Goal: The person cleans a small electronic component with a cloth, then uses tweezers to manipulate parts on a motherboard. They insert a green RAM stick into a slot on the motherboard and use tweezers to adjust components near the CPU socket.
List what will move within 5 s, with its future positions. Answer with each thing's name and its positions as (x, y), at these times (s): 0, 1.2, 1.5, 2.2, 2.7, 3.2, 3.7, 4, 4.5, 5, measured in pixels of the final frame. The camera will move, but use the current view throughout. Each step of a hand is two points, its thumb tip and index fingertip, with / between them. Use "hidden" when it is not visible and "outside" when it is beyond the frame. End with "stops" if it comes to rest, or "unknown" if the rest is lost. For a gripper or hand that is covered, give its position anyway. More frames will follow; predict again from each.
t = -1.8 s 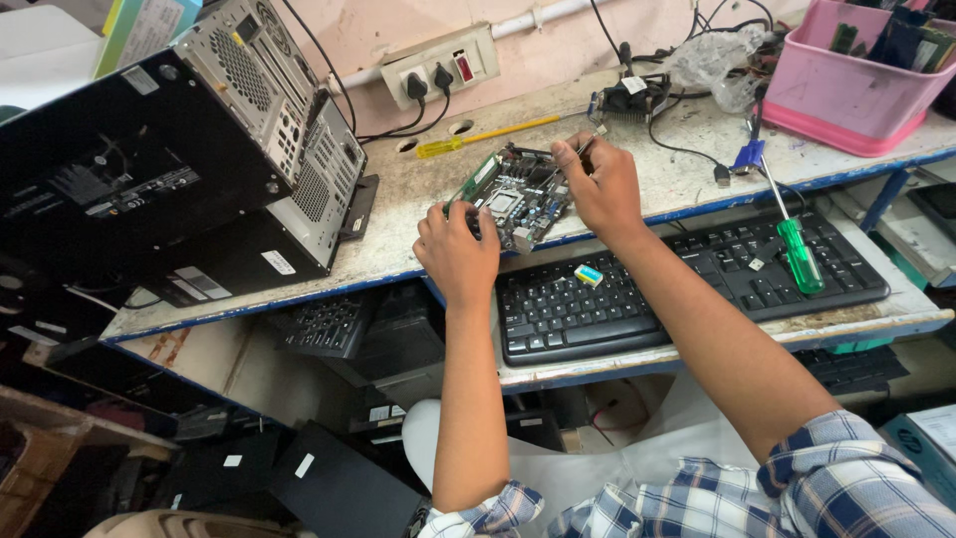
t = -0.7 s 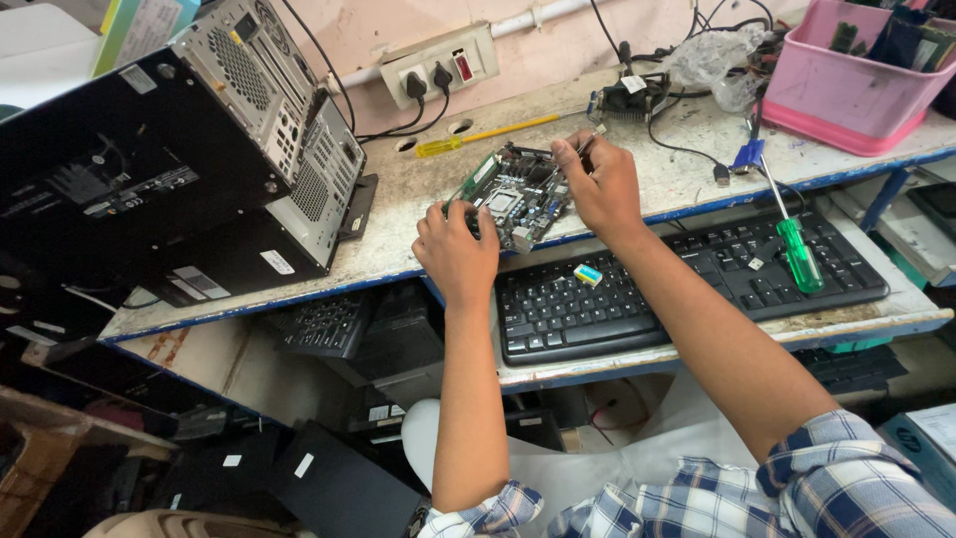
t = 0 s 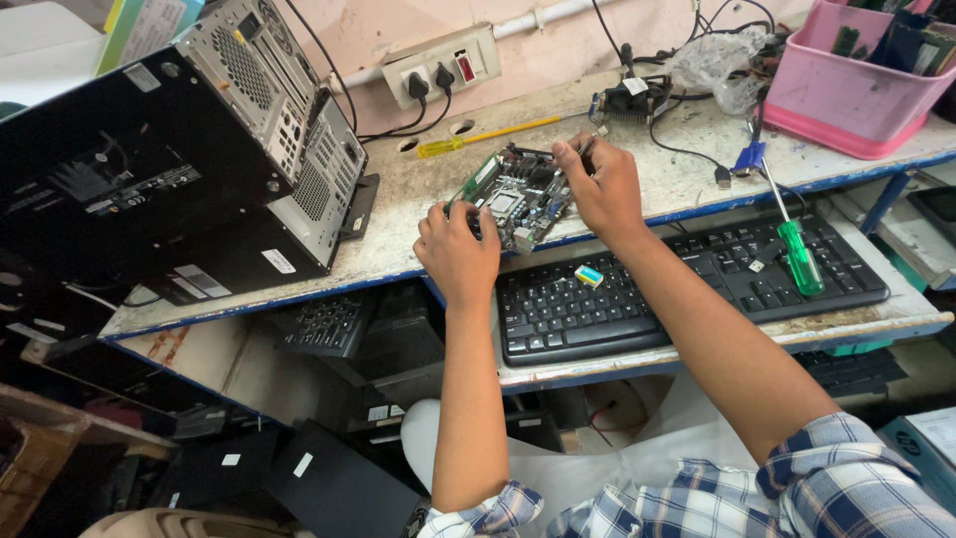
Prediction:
left hand: (486, 213)/(472, 212) (485, 213)/(471, 212) (494, 206)/(470, 206) (505, 238)/(511, 224) (482, 205)/(474, 202) (540, 223)/(510, 213) (513, 231)/(498, 220) (513, 223)/(501, 217) (502, 214)/(493, 210) (503, 205)/(490, 207)

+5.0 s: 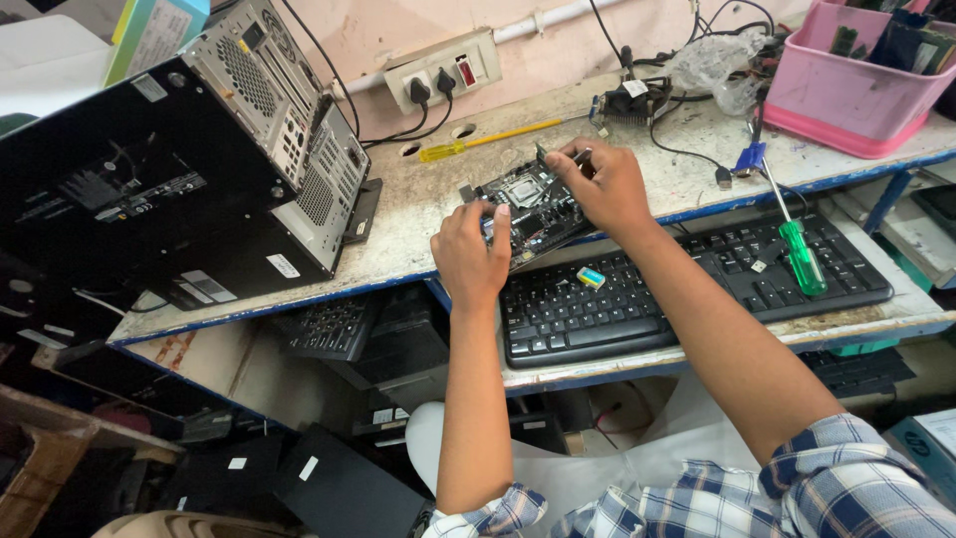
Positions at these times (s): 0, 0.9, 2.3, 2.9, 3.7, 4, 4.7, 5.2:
metal tweezers: (566, 169) (546, 184) (557, 168) (564, 164) (554, 175) stops
right hand: (552, 155)/(559, 164) (537, 192)/(548, 181) (551, 163)/(557, 169) (557, 160)/(556, 164) (547, 175)/(546, 179) (551, 169)/(551, 172) stops

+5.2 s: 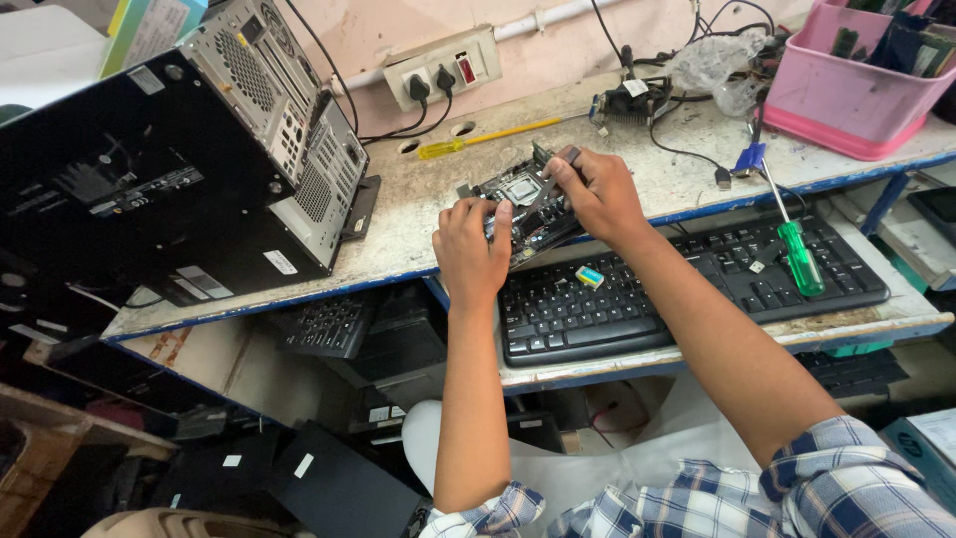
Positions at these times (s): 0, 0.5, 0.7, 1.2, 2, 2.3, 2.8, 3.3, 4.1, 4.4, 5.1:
right hand: (553, 162)/(550, 174) (553, 161)/(549, 173) (554, 161)/(548, 172) (553, 160)/(550, 173) (555, 157)/(549, 170) (556, 157)/(551, 172) (556, 158)/(551, 171) (555, 157)/(550, 170) (539, 179)/(542, 173) (532, 191)/(535, 179) (545, 172)/(545, 170)

